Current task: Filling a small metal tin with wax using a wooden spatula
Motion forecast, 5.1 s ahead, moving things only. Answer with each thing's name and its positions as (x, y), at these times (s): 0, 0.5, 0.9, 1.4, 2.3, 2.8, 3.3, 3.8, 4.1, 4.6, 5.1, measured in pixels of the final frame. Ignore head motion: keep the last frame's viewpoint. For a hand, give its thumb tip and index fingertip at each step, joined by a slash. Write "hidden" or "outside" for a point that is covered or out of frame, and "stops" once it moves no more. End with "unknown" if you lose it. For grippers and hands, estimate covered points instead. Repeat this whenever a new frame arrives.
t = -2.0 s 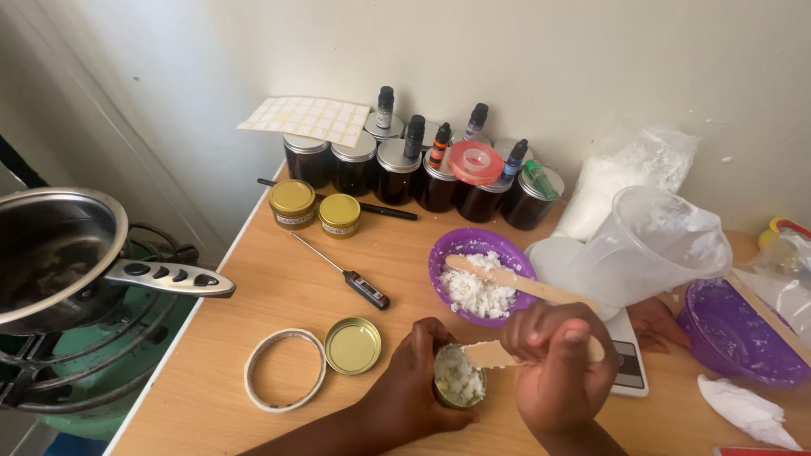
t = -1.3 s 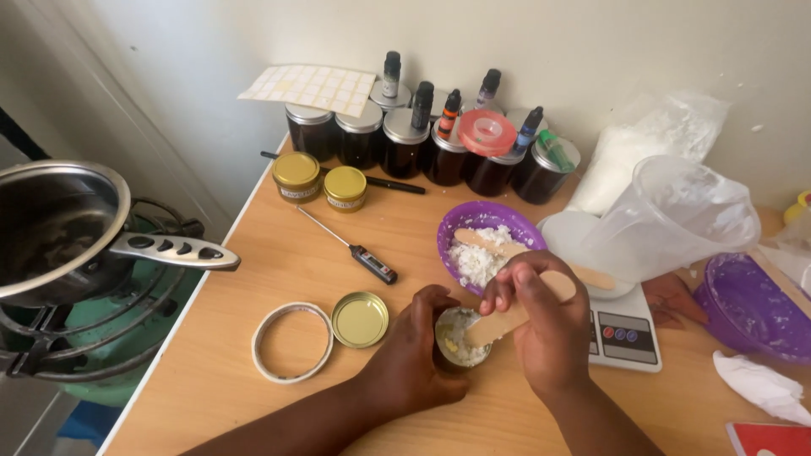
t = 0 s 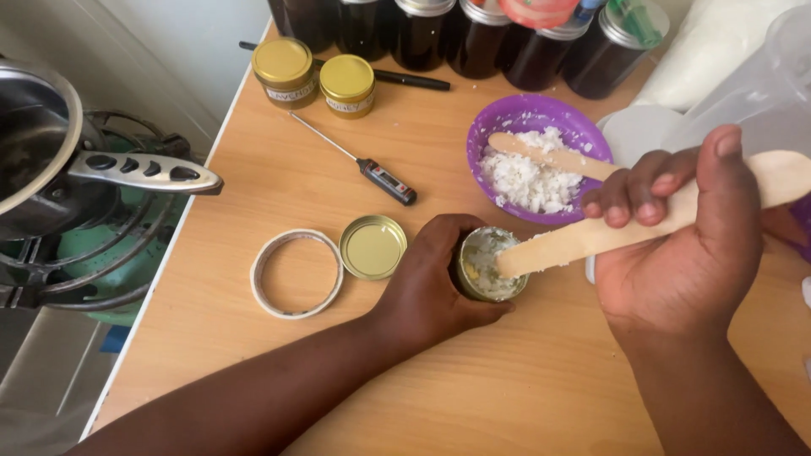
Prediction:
open gold tin with wax: (490, 265) (490, 264) (491, 267) (492, 267) (490, 267) (487, 263) (496, 291) (502, 291) (505, 292) (502, 292) (502, 305)
wide wooden spatula: (653, 215) (625, 226) (622, 232) (618, 234) (609, 244) (617, 232) (703, 254) (705, 290) (672, 261) (660, 267) (669, 263)
left hand: (508, 308)/(483, 233) (506, 307)/(490, 235) (506, 308)/(492, 235) (507, 307)/(492, 235) (505, 308)/(492, 238) (505, 303)/(482, 233) (525, 332)/(487, 258) (531, 333)/(504, 274) (534, 336)/(499, 271) (528, 336)/(500, 277) (525, 354)/(515, 287)
right hand: (727, 138)/(666, 206) (651, 159)/(635, 211) (649, 163)/(627, 216) (637, 166)/(621, 219) (625, 167)/(611, 219) (662, 163)/(618, 183) outside/(725, 257) outside/(703, 294) (760, 199)/(680, 260) (750, 218)/(669, 260) (794, 204)/(683, 257)

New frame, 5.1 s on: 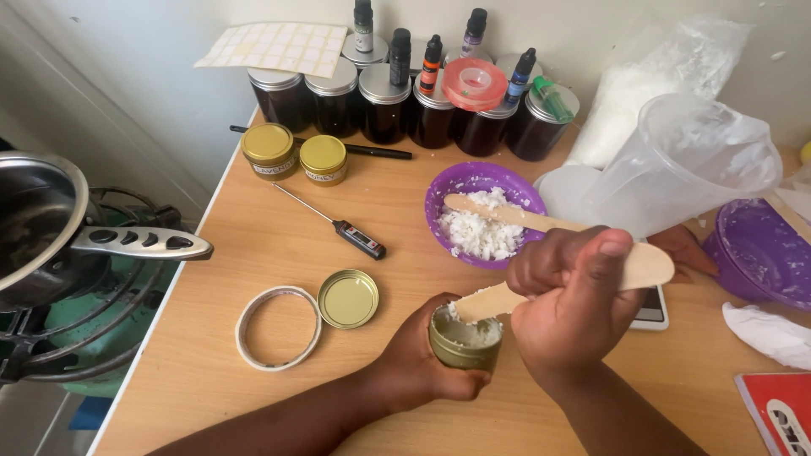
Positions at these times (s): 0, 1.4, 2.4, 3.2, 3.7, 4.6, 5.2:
wide wooden spatula: (561, 288) (547, 292) (560, 300) (563, 309) (566, 273) (555, 332) (578, 305)
left hand: (485, 380)/(475, 322) (478, 389)/(474, 325) (471, 382)/(472, 316) (487, 375)/(473, 313) (471, 393)/(480, 322) (488, 370)/(472, 304) (477, 385)/(485, 309)
right hand: (619, 240)/(576, 283) (579, 253)/(561, 296) (595, 283)/(562, 318) (617, 284)/(575, 311) (654, 230)/(595, 276) (604, 316)/(555, 345) (659, 307)/(581, 331)

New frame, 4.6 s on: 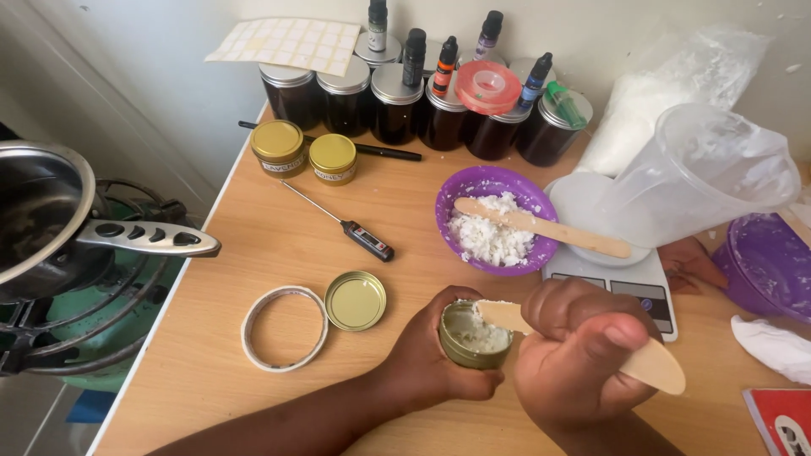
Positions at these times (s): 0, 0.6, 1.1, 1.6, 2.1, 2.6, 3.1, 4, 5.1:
open gold tin with wax: (475, 336) (480, 345) (471, 324) (478, 343) (479, 342) (481, 353) (483, 353) (482, 350) (475, 349)
wide wooden spatula: (577, 342) (602, 315) (547, 305) (574, 304) (575, 286) (560, 295) (565, 292) (559, 290) (531, 290)
left hand: (497, 376)/(481, 308) (486, 390)/(494, 314) (479, 364)/(471, 295) (492, 387)/(479, 324) (497, 386)/(481, 327) (495, 399)/(483, 333) (494, 399)/(484, 333) (500, 395)/(486, 330) (497, 391)/(482, 330)
right hand: (632, 328)/(573, 354) (693, 321)/(601, 341) (605, 302)/(548, 316) (634, 265)/(584, 298) (630, 230)/(583, 274) (605, 249)/(557, 286) (604, 229)/(566, 276) (584, 234)/(549, 282) (556, 240)/(525, 286)

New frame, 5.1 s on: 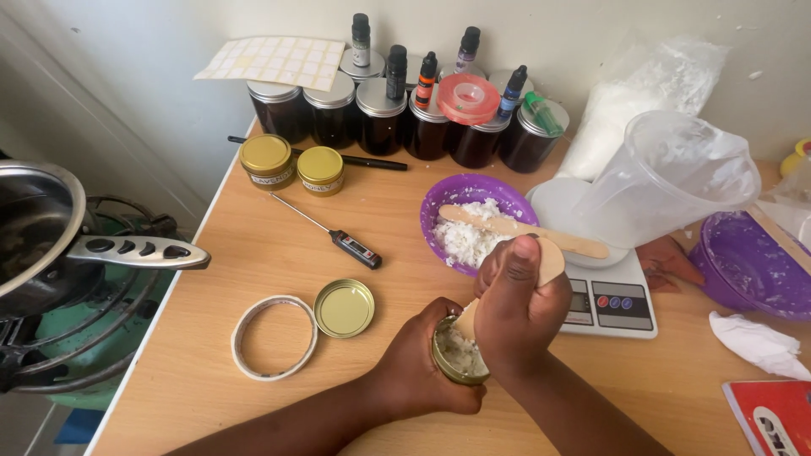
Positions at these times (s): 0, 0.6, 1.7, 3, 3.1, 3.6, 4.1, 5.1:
open gold tin with wax: (460, 351) (457, 347) (464, 347) (462, 354) (470, 368) (479, 399) (467, 343) (467, 340)
wide wooden spatula: (507, 290) (551, 300) (562, 291) (546, 309) (545, 311) (517, 309) (569, 294) (578, 305)
left hand: (482, 391)/(467, 333) (476, 390)/(466, 326) (469, 393)/(460, 292) (479, 406)/(472, 330) (482, 421)/(478, 338) (471, 433)/(486, 339) (484, 402)/(470, 313) (493, 381)/(463, 327)
right hand: (528, 241)/(503, 287) (597, 261)/(548, 298) (620, 244)/(567, 288) (582, 267)/(546, 307) (589, 265)/(549, 303) (573, 242)/(537, 300) (625, 249)/(572, 291) (638, 269)/(585, 301)

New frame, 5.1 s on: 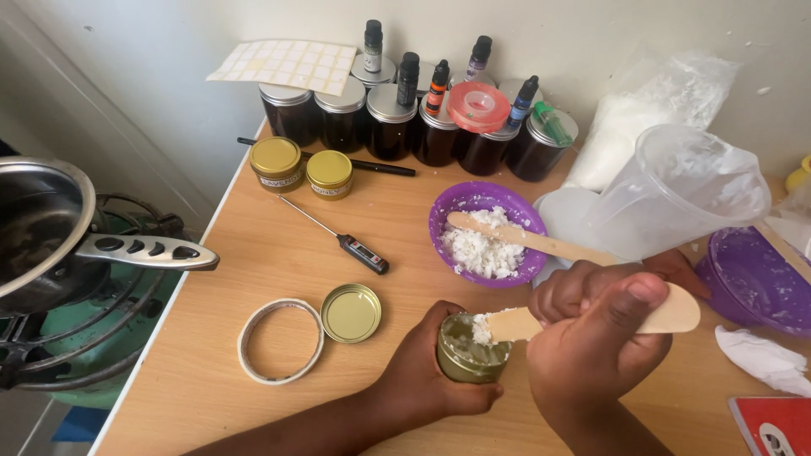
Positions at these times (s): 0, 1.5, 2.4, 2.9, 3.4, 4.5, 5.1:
open gold tin with wax: (473, 348) (476, 377) (477, 381) (476, 400) (472, 352) (473, 380) (475, 398)
wide wooden spatula: (589, 318) (577, 326) (562, 336) (550, 348) (575, 327) (543, 331) (542, 325)
left hand: (499, 391)/(469, 335) (486, 429)/(488, 353) (484, 438)/(492, 360) (482, 450)/(500, 369) (472, 404)/(470, 327) (495, 432)/(494, 366) (480, 448)/(507, 379)
right hand: (652, 284)/(596, 314) (631, 283)/(578, 324) (584, 296)/(554, 339) (599, 323)/(547, 355) (641, 309)/(577, 340) (581, 293)/(541, 329) (595, 278)/(543, 315)

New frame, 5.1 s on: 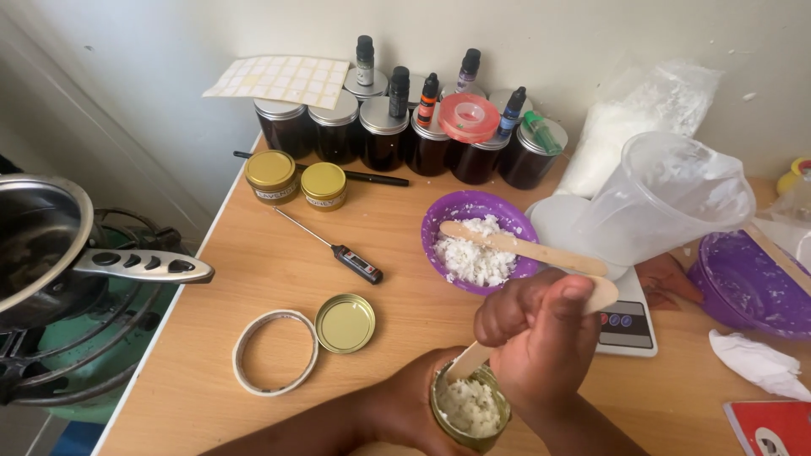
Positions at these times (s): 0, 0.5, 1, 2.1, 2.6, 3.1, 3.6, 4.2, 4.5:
open gold tin with wax: (470, 404) (454, 365) (470, 421) (444, 370) (455, 399) (459, 422) (462, 416) (471, 386) (469, 369)
wide wooden spatula: (531, 331) (549, 364) (531, 346) (519, 383) (505, 322) (479, 355) (483, 386) (505, 303) (525, 308)
left hand: (475, 454)/(502, 384) (468, 418)/(476, 346) (518, 307)/(495, 296) (466, 417)/(469, 354) (460, 453)/(485, 394) outside/(457, 424) (466, 446)/(499, 373) (477, 418)/(468, 383) (473, 398)/(470, 332)
right hand: (580, 283)/(533, 321) (601, 366)/(540, 377) (585, 310)/(535, 354) (536, 395)/(505, 396) (582, 267)/(537, 314) (549, 278)/(518, 345) (470, 397)/(481, 398) (523, 232)/(507, 285) (563, 232)/(537, 278)

